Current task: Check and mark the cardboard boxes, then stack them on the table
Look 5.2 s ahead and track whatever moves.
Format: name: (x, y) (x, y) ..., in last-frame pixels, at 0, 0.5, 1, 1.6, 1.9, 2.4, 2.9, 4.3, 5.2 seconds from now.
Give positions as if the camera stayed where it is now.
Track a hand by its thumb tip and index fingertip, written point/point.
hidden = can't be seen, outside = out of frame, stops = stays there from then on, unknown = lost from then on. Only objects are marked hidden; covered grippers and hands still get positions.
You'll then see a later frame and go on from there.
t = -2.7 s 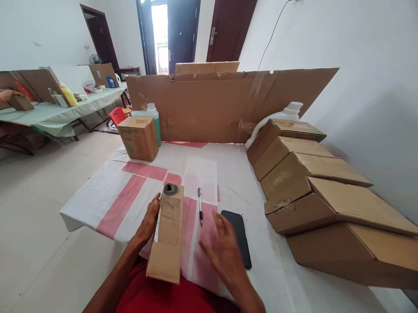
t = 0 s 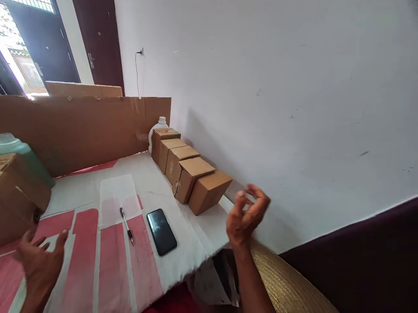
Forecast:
flat cardboard box with dark ring: (210, 191) (180, 201) (150, 210) (79, 247) (90, 238) (109, 237) (116, 242) (124, 307) (104, 309)

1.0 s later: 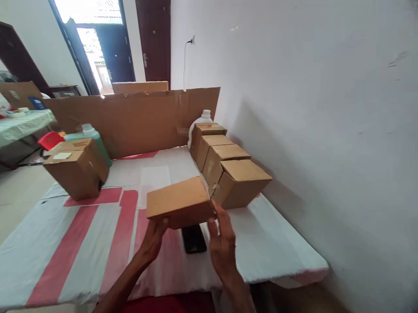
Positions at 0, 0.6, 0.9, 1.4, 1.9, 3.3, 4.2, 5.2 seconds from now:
flat cardboard box with dark ring: (181, 204) (123, 217) (130, 213) (144, 217) (148, 223) (149, 279) (134, 273) (141, 273)
left hand: (165, 217)/(165, 204) (98, 229)/(106, 221) (94, 233)/(101, 222) (110, 245)/(105, 216) (117, 238)/(116, 215) (125, 239)/(124, 224) (108, 246)/(104, 235) (111, 248)/(104, 236)
right hand: (212, 219)/(212, 202) (136, 244)/(135, 220) (143, 231)/(144, 212) (168, 213)/(158, 223) (168, 217)/(164, 208) (136, 235)/(138, 231) (189, 227)/(189, 226) (164, 213)/(159, 209)

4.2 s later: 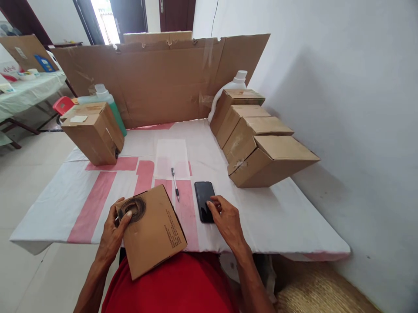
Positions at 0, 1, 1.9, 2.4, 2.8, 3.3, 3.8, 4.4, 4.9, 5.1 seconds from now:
flat cardboard box with dark ring: (152, 230) (153, 230) (168, 236) (171, 241) (171, 238) (168, 233) (165, 232) (161, 230) stops
clear pen with black grip: (175, 184) (174, 182) (187, 196) (186, 214) (201, 207) (187, 168) (170, 179) stops
left hand: (130, 209)/(125, 199) (133, 212)/(124, 200) (158, 218)/(141, 192) (161, 230)/(144, 195) (158, 226)/(142, 194) (149, 221)/(136, 198) (145, 218)/(132, 199) (140, 217)/(132, 201) stops
right hand: (208, 200)/(206, 199) (181, 185)/(175, 181) (174, 198)/(173, 195) (170, 218)/(167, 216) (183, 209)/(183, 213) (179, 177)/(183, 183) (187, 191)/(193, 189) (198, 212)/(213, 206) (203, 209)/(209, 207) (209, 209)/(211, 202)

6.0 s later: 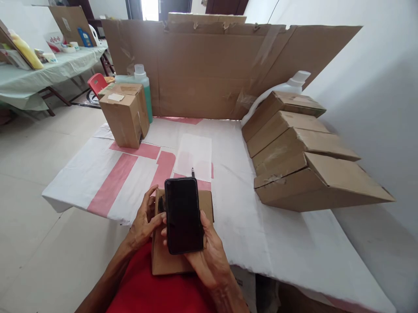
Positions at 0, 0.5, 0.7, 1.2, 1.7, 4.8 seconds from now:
flat cardboard box with dark ring: (180, 239) (183, 229) (183, 228) (183, 227) (177, 215) (113, 138)
taped cardboard box with torn corner: (317, 183) (317, 183) (317, 183) (317, 183) (317, 183) (196, 163)
black smartphone: (183, 216) (218, 209) (236, 210) (232, 206) (226, 204) (230, 205)
left hand: (165, 211)/(158, 186) (162, 208)/(154, 186) (163, 207)/(154, 187) (162, 206)/(154, 186) (153, 196)/(150, 185) (174, 180)/(171, 165)
right hand: (198, 208)/(174, 210) (234, 205)/(208, 203) (249, 207)/(227, 205) (236, 202)/(232, 211) (227, 205)/(229, 201) (212, 202)/(214, 182)

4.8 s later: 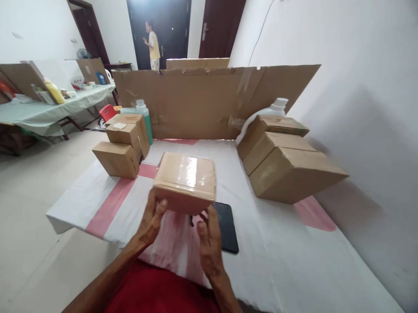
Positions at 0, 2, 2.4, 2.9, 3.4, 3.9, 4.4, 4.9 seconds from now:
taped cardboard box with torn corner: (185, 183) (154, 191) (144, 186) (166, 225) (158, 274) (162, 277) (161, 273) (160, 269)
clear pen with black grip: (192, 220) (192, 220) (192, 220) (192, 220) (192, 220) (203, 192) (227, 197) (221, 206)
left hand: (165, 198)/(165, 184) (128, 216)/(132, 195) (125, 196)/(126, 185) (139, 216)/(145, 195) (151, 238)/(159, 219) (159, 238)/(166, 221) (159, 237)/(168, 222) (160, 238)/(169, 224)

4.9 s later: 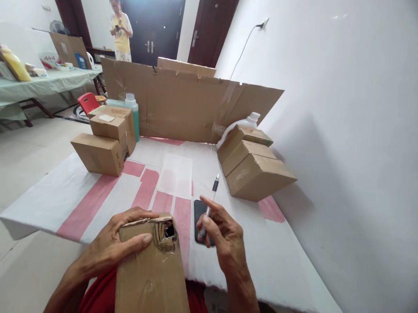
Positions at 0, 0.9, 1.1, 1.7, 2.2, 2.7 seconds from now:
taped cardboard box with torn corner: (150, 267) (152, 278) (152, 278) (153, 280) (152, 281) (154, 256)
clear pen with black grip: (210, 203) (208, 238) (217, 249) (214, 265) (267, 243) (182, 212)
right hand: (204, 214)/(207, 194) (276, 273)/(214, 226) (239, 255)/(209, 234) (198, 249)/(187, 248) (233, 221)/(226, 231) (183, 211)/(189, 215)

